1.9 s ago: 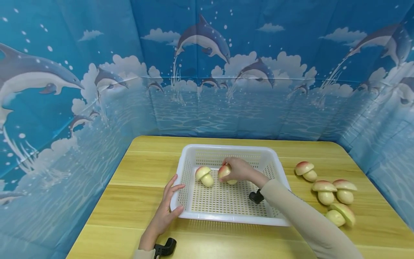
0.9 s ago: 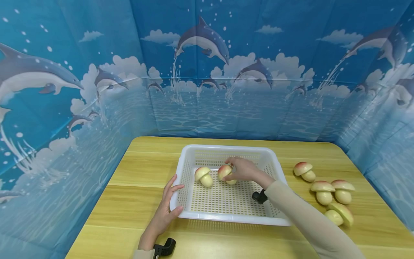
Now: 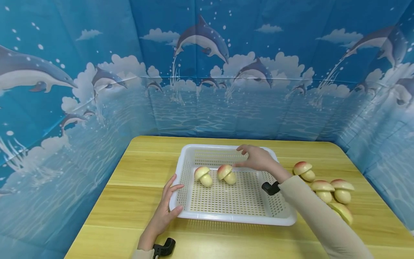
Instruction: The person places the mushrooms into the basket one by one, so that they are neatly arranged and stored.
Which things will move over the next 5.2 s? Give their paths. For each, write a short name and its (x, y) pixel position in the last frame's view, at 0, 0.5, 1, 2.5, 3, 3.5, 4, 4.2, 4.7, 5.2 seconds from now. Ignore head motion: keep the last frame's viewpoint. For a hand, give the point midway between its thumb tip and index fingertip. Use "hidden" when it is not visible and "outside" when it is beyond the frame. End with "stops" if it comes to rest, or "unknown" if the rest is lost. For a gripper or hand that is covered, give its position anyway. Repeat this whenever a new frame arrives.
right hand: (242, 158) (251, 151) (265, 144) (301, 154) (302, 162) (303, 166) (303, 168) (303, 169) (302, 169) (301, 165)

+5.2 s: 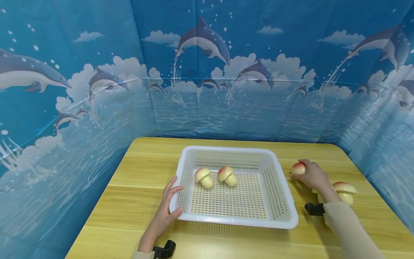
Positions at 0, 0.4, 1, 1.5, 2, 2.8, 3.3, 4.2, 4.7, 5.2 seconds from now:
red-capped cream toy mushroom: (299, 170) (299, 169) (300, 164) (301, 160) (299, 156) (286, 151) (277, 151) (264, 157) (260, 160) (256, 163)
right hand: (301, 167) (301, 165) (303, 159) (304, 155) (302, 152) (289, 147) (279, 148) (265, 157) (261, 159) (257, 161)

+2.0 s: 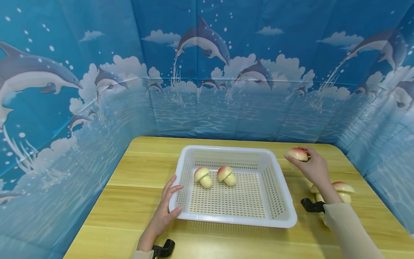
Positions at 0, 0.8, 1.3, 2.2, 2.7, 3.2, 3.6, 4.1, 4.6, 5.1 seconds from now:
red-capped cream toy mushroom: (298, 156) (285, 151) (276, 151) (263, 156) (259, 159) (256, 162) (253, 165) (250, 168) (249, 170) (248, 173)
right hand: (300, 152) (288, 147) (278, 148) (264, 156) (260, 159) (257, 161) (254, 165) (251, 167) (249, 171) (249, 172)

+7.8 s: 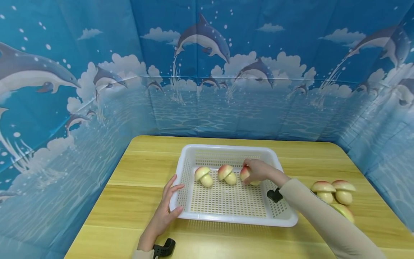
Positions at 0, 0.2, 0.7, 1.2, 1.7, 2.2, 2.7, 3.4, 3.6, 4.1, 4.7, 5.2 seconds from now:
right hand: (249, 175) (249, 175) (249, 175) (248, 174) (248, 175) (248, 176) (252, 165) (272, 148) (282, 145) (305, 145) (316, 159) (323, 169)

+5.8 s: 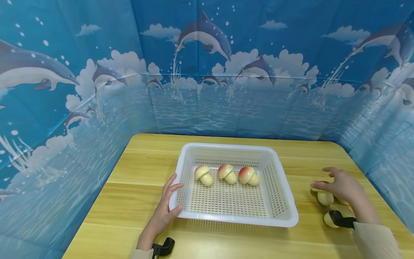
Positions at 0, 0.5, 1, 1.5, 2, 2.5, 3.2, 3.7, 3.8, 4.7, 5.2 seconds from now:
red-capped cream toy mushroom: (324, 194) (324, 194) (323, 192) (318, 193) (316, 193) (315, 193) (313, 193) (314, 189) (315, 188) (316, 177) (312, 173)
right hand: (325, 177) (323, 180) (323, 183) (320, 185) (318, 186) (317, 185) (316, 184) (316, 182) (317, 181) (317, 172) (313, 168)

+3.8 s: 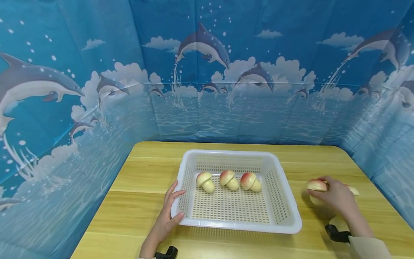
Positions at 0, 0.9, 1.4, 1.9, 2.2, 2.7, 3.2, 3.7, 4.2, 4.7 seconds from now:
red-capped cream toy mushroom: (317, 191) (316, 179) (312, 174) (304, 171) (297, 169) (281, 167) (262, 166) (247, 172) (238, 174) (230, 176)
right hand: (320, 185) (319, 176) (315, 171) (307, 168) (300, 167) (284, 166) (265, 166) (248, 172) (240, 175) (233, 176)

